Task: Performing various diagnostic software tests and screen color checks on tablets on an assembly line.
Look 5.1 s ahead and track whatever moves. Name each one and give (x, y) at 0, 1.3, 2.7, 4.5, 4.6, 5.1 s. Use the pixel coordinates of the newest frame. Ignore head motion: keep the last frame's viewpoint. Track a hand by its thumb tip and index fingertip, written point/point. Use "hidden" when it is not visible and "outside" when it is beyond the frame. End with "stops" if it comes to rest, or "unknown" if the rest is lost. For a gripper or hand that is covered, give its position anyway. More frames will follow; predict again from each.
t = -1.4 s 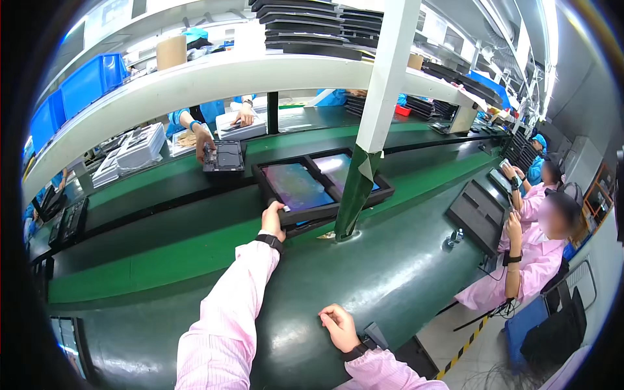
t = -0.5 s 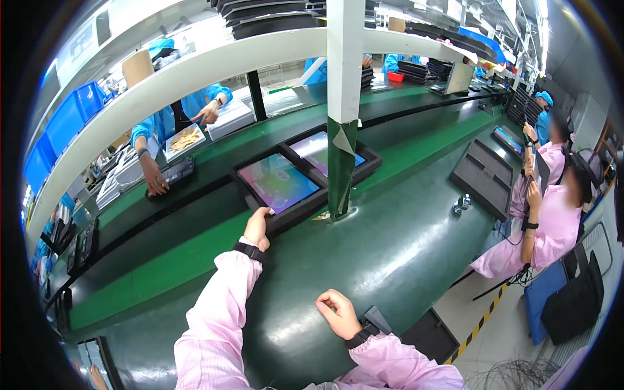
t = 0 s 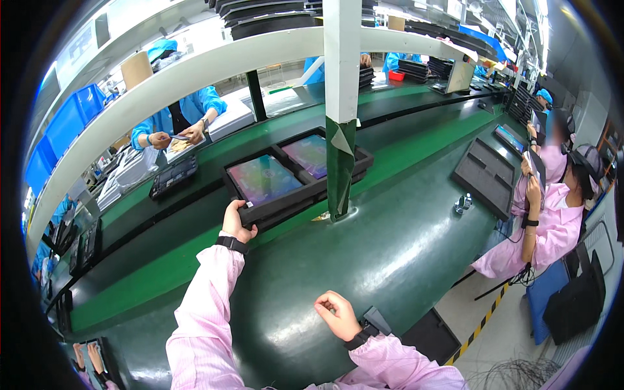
black foam tray with raised rim: (294, 170) (215, 316) (177, 341) (198, 359) stops
tablet with film-covered screen: (263, 178) (192, 333) (152, 353) (179, 366) stops
tablet with film-covered screen: (315, 155) (242, 293) (217, 329) (230, 346) stops
flat dark foam tray: (293, 211) hidden outside hidden hidden hidden
left hand: (241, 200)/(244, 204) outside/(169, 360) (141, 375)/(137, 364) (170, 385)/(143, 361) (172, 386)/(145, 361) outside/(154, 365)
right hand: (315, 306)/(316, 305) (319, 278)/(315, 267) (242, 309)/(234, 277) outside/(240, 379) outside/(240, 380) outside/(244, 387)

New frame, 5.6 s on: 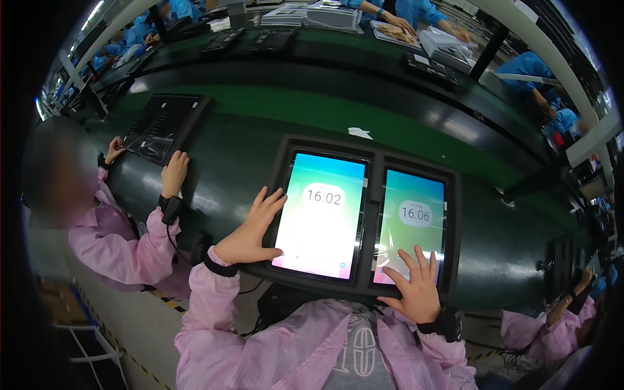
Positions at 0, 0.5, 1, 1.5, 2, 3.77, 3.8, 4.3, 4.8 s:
left hand: (280, 254)/(286, 199) (278, 252)/(285, 200) (325, 207)/(338, 180) (319, 204)/(335, 195) (324, 210)/(344, 202) (328, 200)/(347, 197) stops
right hand: (382, 299)/(386, 271) (381, 301)/(387, 273) (416, 255)/(437, 221) (417, 241)/(435, 217) (421, 238)/(439, 217) (422, 241)/(444, 219) (423, 240)/(444, 219) (425, 236)/(444, 216) (422, 238)/(439, 219)

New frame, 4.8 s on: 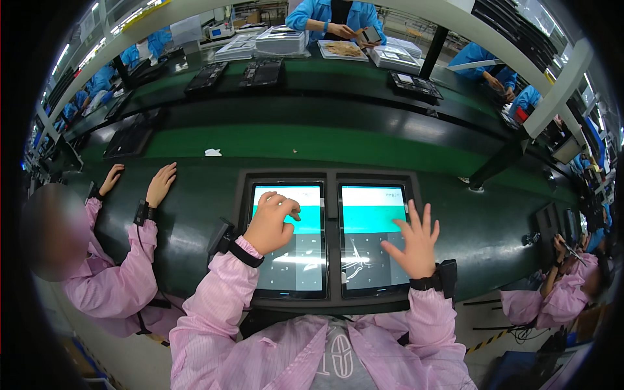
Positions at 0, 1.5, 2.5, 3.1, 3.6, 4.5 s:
left hand: (283, 225)/(298, 215) (249, 218)/(250, 192) (251, 220)/(251, 186) (259, 273)/(251, 219) (256, 278)/(248, 224) (259, 232)/(246, 189)
right hand: (386, 243)/(400, 221) (356, 227)/(368, 195) (363, 228)/(377, 187) (356, 286)/(350, 220) (352, 288)/(344, 223) (356, 246)/(367, 196)

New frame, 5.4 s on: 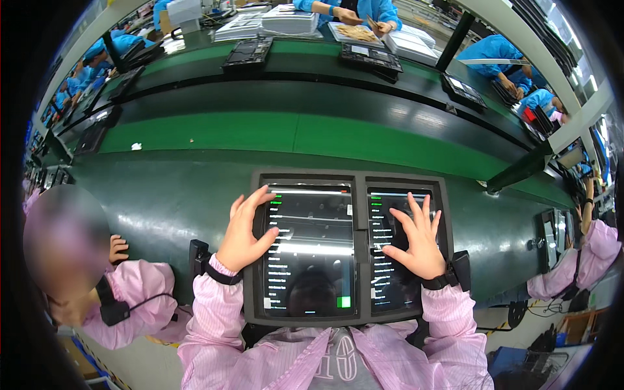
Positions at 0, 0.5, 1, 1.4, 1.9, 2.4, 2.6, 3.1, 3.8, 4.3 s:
left hand: (274, 238)/(266, 191) (267, 237)/(270, 197) (277, 301)/(273, 243) (279, 266)/(268, 211) (267, 248)/(265, 210) (264, 250)/(269, 217) (264, 248)/(270, 217) (260, 247)/(265, 217) (310, 214)/(323, 198) (311, 224)/(324, 207)
right hand: (382, 253)/(395, 212) (382, 259)/(398, 205) (383, 300)/(371, 235) (379, 271)/(392, 215) (379, 265)/(387, 220) (380, 262)/(393, 222) (380, 262)/(392, 221) (383, 258)/(397, 214) (408, 230)/(429, 201) (400, 235)/(425, 202)

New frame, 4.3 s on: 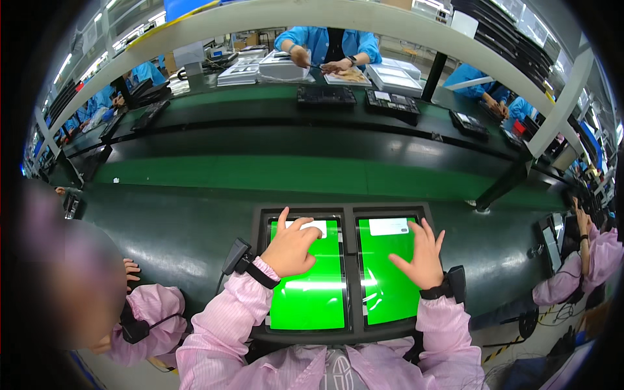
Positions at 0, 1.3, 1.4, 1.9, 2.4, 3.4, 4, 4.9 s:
black foam tray with raised rim: (352, 271) (326, 265) (302, 250) (197, 220) (136, 222) stops
tablet with film-covered screen: (306, 275) (279, 268) (260, 253) (170, 222) (121, 219) stops
tablet with film-covered screen: (390, 269) (377, 257) (355, 240) (224, 210) (155, 228) stops
tablet with film-covered screen: hidden hidden (264, 362) (264, 362) (264, 362) (317, 280) (322, 288) (317, 285)
tablet with film-covered screen: hidden hidden (396, 314) (396, 314) (396, 314) (401, 265) stops
left hand: (306, 252)/(317, 236) (218, 310)/(220, 299) (197, 302)/(203, 292) (228, 303)/(214, 290) (273, 297)/(251, 270) (294, 229)/(283, 209) (290, 259)/(273, 220) (301, 335)/(281, 291)
right hand: (390, 259)/(411, 226) (442, 243)/(427, 229) (417, 221)/(400, 215) (250, 192)/(240, 200) (283, 253)/(263, 225) (417, 238)/(424, 224) (421, 239)/(426, 225) (419, 243)/(424, 225)

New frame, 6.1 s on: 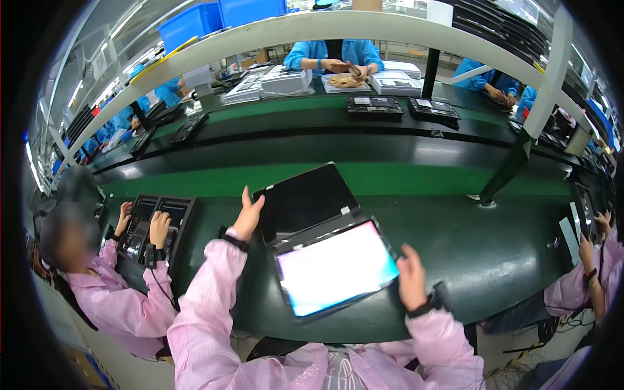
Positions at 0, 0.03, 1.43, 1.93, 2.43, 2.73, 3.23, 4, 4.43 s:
flat dark foam tray: (320, 232) (316, 233) (309, 270) stops
tablet with film-covered screen: (305, 203) (307, 201) (356, 265) (363, 264) (371, 257) (376, 254) (360, 248) (367, 258) (365, 251)
tablet with film-covered screen: (336, 268) (329, 269) (270, 279) (270, 278) (271, 276) (261, 271) (257, 269) (232, 254) (236, 251)
left hand: (260, 204)/(245, 196) (265, 192)/(250, 183) (243, 236)/(237, 236) (239, 231)/(237, 237) (236, 230)/(236, 235) (223, 233)/(228, 232) (220, 230)/(228, 228) (171, 241)/(177, 224) (174, 229)/(180, 216)
right hand: (400, 258)/(405, 244) (389, 276)/(395, 259) (370, 241)/(385, 210) (376, 237)/(395, 217) (387, 230)/(397, 220) (400, 229)/(413, 215) (399, 233)/(415, 208) (436, 241)/(413, 232) (430, 228)/(409, 223)

